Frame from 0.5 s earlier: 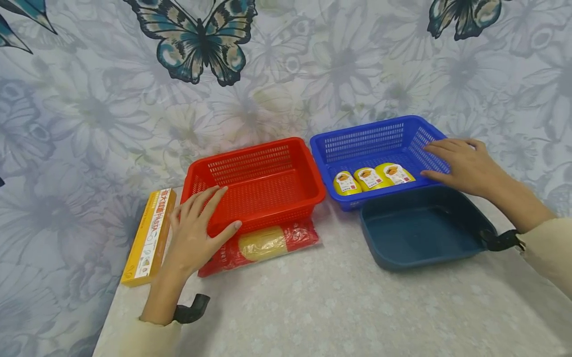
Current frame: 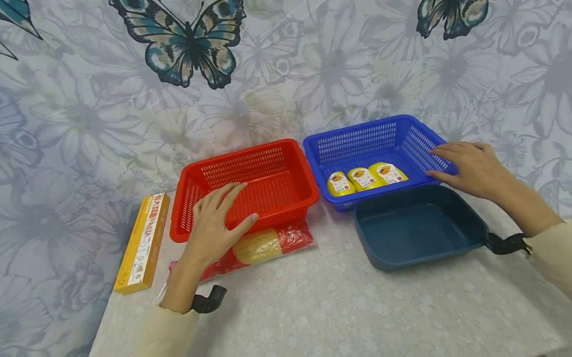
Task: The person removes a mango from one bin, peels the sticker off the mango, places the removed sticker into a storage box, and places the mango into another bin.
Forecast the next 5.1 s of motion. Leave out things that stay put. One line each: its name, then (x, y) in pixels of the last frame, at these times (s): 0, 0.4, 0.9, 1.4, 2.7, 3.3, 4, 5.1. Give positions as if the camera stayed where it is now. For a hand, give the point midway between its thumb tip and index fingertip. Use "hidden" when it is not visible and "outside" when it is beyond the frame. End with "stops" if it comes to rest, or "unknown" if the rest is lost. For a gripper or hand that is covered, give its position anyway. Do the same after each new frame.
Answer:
yellow mango with label: (363, 179) (363, 179) (363, 179) (363, 179) (363, 179) (363, 179) hidden (354, 170)
left hand: (245, 200) (259, 197) (274, 193) (295, 183) (354, 160) (373, 162) (385, 175) (390, 177)
right hand: (422, 164) (431, 165) (441, 167) (446, 168) (447, 164) (447, 166) (446, 170) (444, 171)

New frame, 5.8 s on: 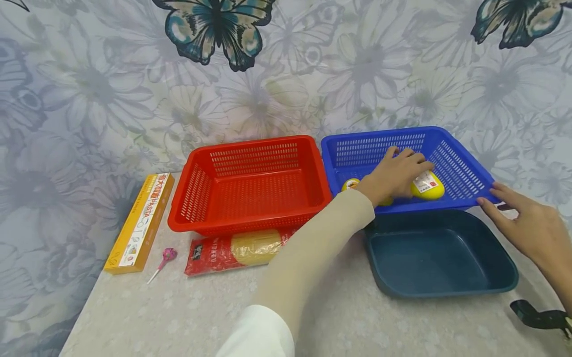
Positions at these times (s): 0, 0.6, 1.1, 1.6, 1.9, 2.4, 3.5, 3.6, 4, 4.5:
yellow mango: (425, 184) (423, 180) (409, 186) (403, 194) (396, 198) (379, 207) (356, 235) (354, 238) (341, 248) (329, 266)
white fruit sticker: (425, 180) (421, 176) (407, 181) (400, 188) (392, 192) (375, 202) (351, 230) (348, 234) (336, 244) (324, 262)
yellow mango with label: (373, 185) (377, 196) stops
left hand: (418, 182) (415, 178) (401, 184) (395, 191) (387, 195) (371, 205) (347, 231) (345, 235) (333, 246) (321, 262)

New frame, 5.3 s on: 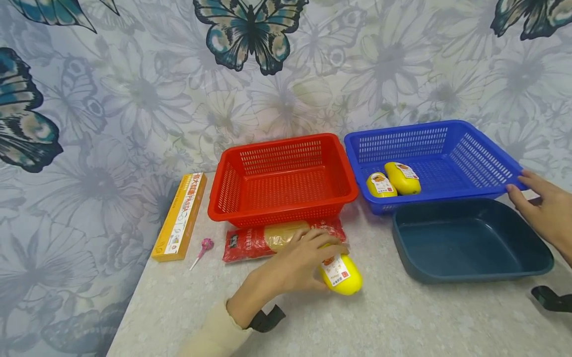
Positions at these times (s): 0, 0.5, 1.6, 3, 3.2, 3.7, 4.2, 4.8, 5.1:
yellow mango: (339, 272) (332, 279) (332, 278) hidden (332, 280) stops
left hand: (332, 270) (326, 279) (313, 267) unknown
right hand: (507, 182) (507, 181) (510, 181) (407, 209) (392, 219) (367, 235) (348, 249) (332, 263) (331, 264)

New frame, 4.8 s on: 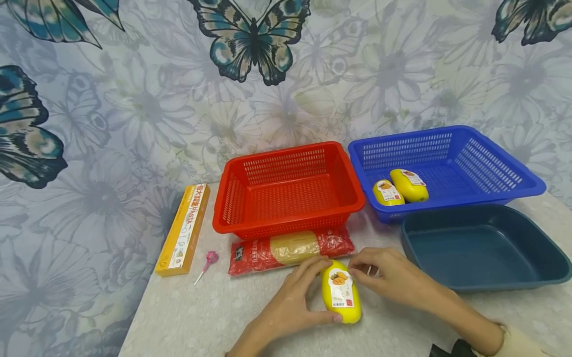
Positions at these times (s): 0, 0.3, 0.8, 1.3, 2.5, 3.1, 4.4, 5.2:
white fruit sticker: (341, 289) (341, 289) (341, 290) (339, 284) (403, 237) (428, 226) (430, 251) (431, 256)
right hand: (342, 273) (340, 274) (339, 277) (339, 272) (407, 229) (432, 218) (440, 226) (411, 212)

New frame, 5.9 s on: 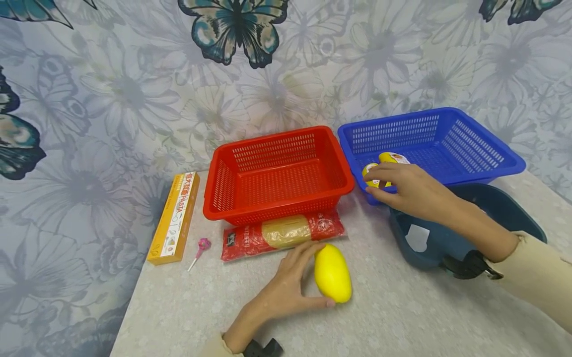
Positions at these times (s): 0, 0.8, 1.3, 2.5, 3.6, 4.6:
yellow mango: (333, 274) (332, 274) (331, 274) (293, 159) (305, 145) (311, 161)
left hand: (322, 271) (322, 271) (323, 270) (282, 158) (300, 142) (306, 159)
right hand: (358, 188) (339, 189) (339, 191) stops

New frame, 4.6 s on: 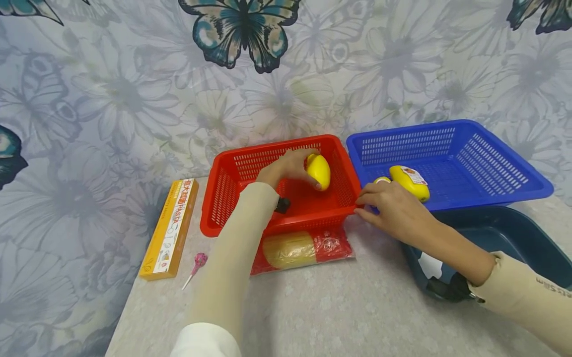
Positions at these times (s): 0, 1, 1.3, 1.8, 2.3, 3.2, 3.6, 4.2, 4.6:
left hand: (313, 169) (312, 164) (303, 158) (284, 166) (253, 183) (214, 213) (201, 218) stops
right hand: (348, 211) (348, 211) (348, 211) (348, 211) (348, 211) (348, 213) (349, 213) (350, 212) (381, 204)

